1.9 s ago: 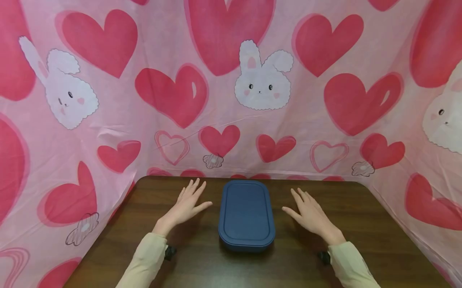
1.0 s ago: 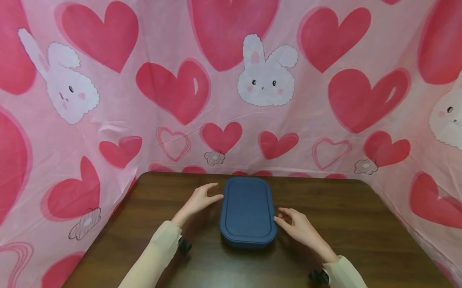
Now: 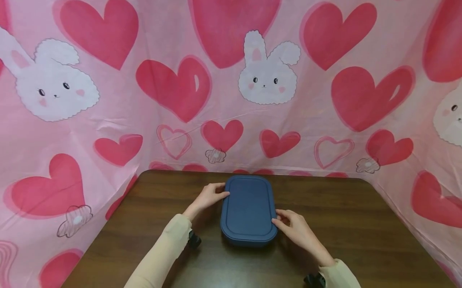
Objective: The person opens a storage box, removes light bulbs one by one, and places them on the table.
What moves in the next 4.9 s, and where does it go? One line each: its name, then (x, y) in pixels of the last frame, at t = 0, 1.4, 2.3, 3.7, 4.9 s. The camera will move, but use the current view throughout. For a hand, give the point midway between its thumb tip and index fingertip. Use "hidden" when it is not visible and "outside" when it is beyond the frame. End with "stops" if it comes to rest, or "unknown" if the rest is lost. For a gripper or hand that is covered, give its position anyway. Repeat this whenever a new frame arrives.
blue storage box lid: (249, 207) (249, 205) (246, 202) (200, 206) (172, 218)
left hand: (228, 190) (228, 189) (225, 187) (179, 188) (155, 200)
right hand: (274, 218) (274, 214) (271, 212) (224, 216) (191, 235)

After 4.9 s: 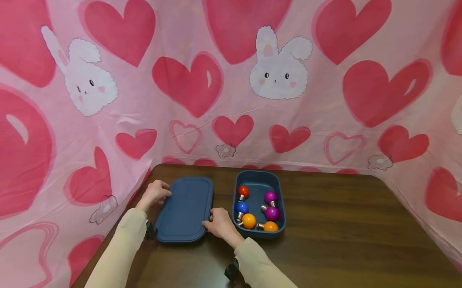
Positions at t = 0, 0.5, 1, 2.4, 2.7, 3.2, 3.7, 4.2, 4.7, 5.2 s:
left hand: (168, 192) (170, 193) (170, 194) (168, 199) (170, 195) (188, 186) (207, 185) (223, 190) (234, 199) (237, 205)
right hand: (203, 225) (204, 225) (204, 225) (203, 224) (201, 224) (210, 215) (233, 210) (247, 214) (258, 222) (264, 226)

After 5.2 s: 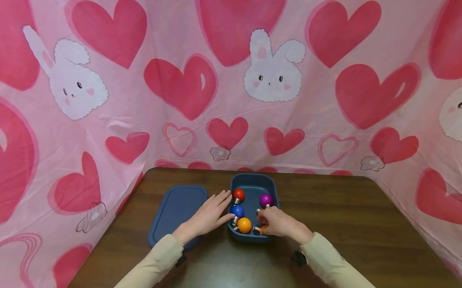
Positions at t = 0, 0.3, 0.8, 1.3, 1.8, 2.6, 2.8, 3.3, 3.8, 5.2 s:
orange light bulb: (263, 230) (264, 230) (263, 229) (263, 228) (267, 221) (283, 203) (292, 200) (310, 203) (314, 206) (312, 208)
right hand: (260, 230) (261, 231) (263, 234) (261, 233) (263, 223) (281, 205) (291, 202) (310, 203) (315, 206) (313, 208)

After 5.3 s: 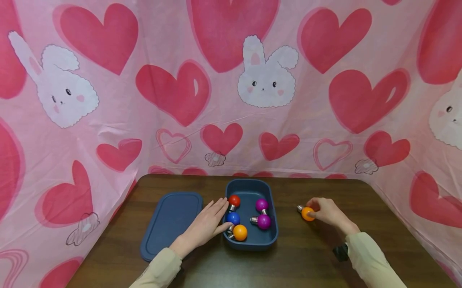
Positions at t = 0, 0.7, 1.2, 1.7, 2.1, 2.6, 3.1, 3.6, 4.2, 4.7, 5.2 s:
purple light bulb: (263, 222) (263, 222) (263, 222) (263, 222) (263, 222) (263, 222) (259, 222) (257, 223) (262, 214) (278, 202) (297, 200)
right hand: (309, 213) (308, 213) (307, 209) (288, 206) (270, 209) (257, 218) (257, 224) (255, 228) (259, 217) (277, 204) (296, 201)

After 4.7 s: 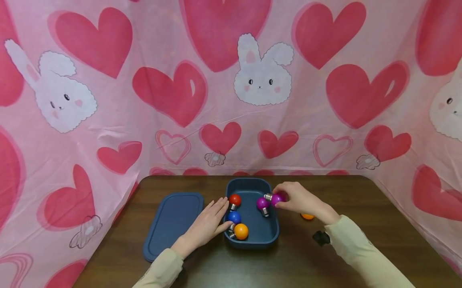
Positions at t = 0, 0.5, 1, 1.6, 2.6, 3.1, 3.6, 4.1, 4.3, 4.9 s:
purple light bulb: (277, 200) (296, 197) (310, 199) (319, 205) stops
right hand: (276, 202) (296, 199) (310, 199) (319, 204) (320, 209) (320, 209) (322, 209) (322, 206) stops

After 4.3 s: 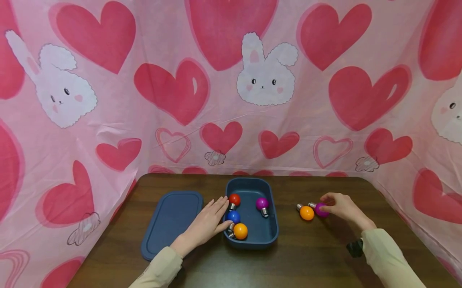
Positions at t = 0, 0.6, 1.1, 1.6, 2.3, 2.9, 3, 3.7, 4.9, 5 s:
red light bulb: (235, 200) (235, 200) (235, 200) (235, 200) (235, 200) (235, 200) (235, 200) (234, 200) (241, 194) (243, 192)
right hand: (323, 207) (323, 205) (323, 203) (307, 195) (272, 190) (247, 194) (244, 194) (236, 199) (241, 194) (244, 193)

